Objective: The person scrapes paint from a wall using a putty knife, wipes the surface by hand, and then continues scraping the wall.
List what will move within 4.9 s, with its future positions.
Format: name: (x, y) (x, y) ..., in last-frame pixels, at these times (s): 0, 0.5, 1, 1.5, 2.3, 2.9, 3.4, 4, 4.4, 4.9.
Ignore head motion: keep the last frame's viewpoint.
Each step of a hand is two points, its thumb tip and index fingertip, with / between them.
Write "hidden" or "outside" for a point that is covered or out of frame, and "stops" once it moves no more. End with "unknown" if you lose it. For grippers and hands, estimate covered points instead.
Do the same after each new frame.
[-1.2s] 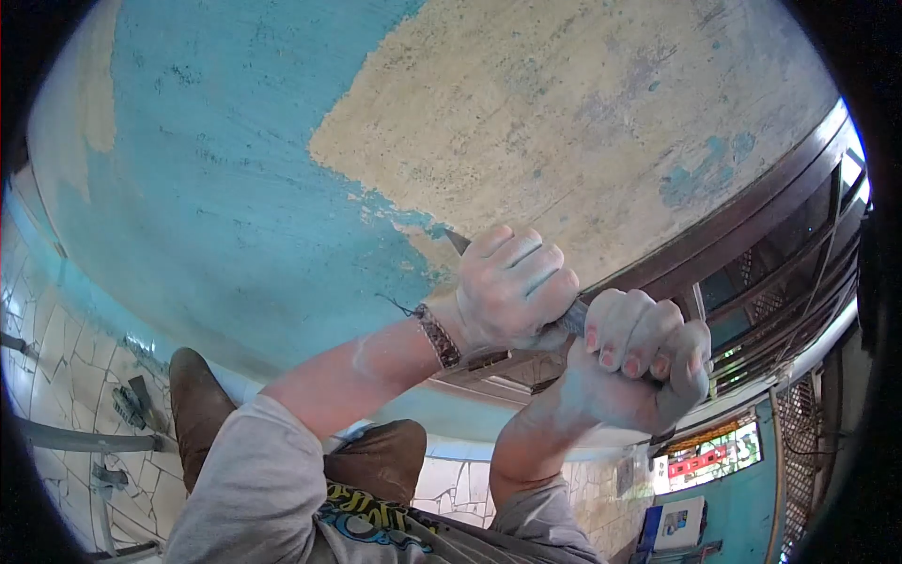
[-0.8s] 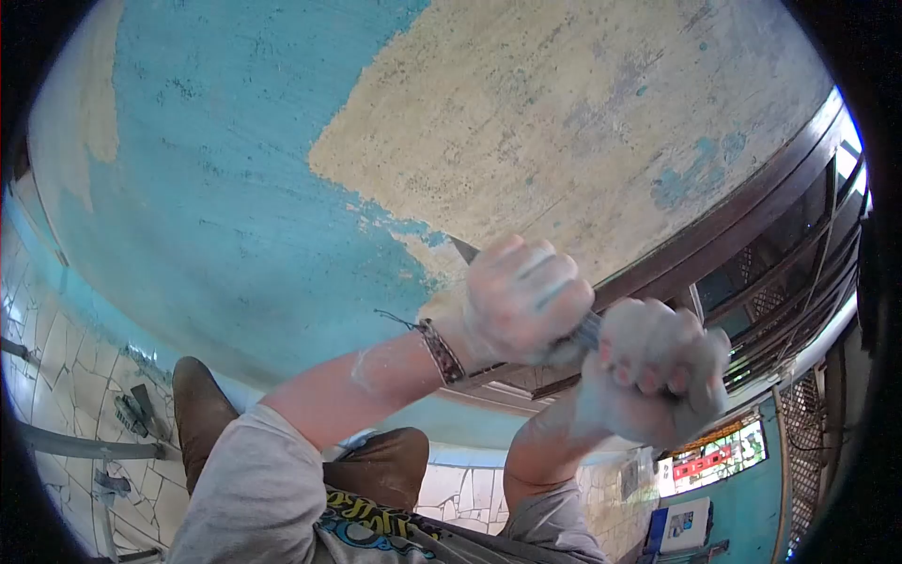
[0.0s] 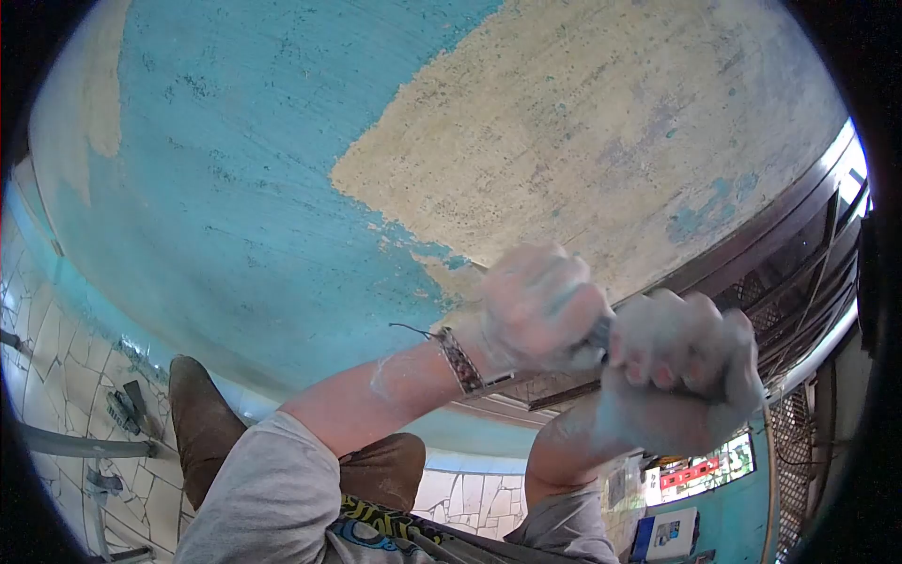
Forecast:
putty knife with gray handle: (600, 333) (600, 324) (585, 318) (609, 341) (622, 349) (611, 351) (610, 348) (611, 351) (617, 375) (591, 345)
left hand: (595, 329)/(582, 308) (590, 333)/(585, 299) (583, 325)/(570, 296) (589, 339)/(581, 308) (600, 338)/(590, 306) (608, 348)/(588, 320) (604, 344)/(593, 319) (600, 327)/(571, 313) (616, 349)/(581, 341) (587, 334)/(578, 319)
right hand: (755, 359)/(704, 391) (760, 332)/(707, 362) (728, 314)/(692, 337) (766, 390)/(713, 405) (771, 386)/(723, 412) (760, 374)/(710, 400) (749, 375)/(698, 398) (756, 375)/(712, 402) (759, 430)/(703, 456) (734, 377)/(689, 400)

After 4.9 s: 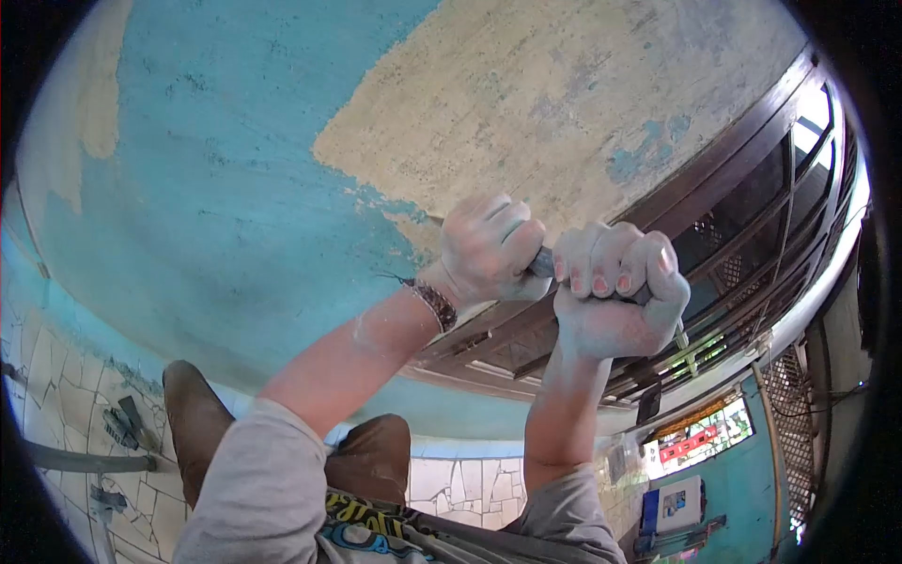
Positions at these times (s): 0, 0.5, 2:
right hand: (676, 265)/(638, 292) (661, 252)/(624, 279) (679, 272)/(638, 297)

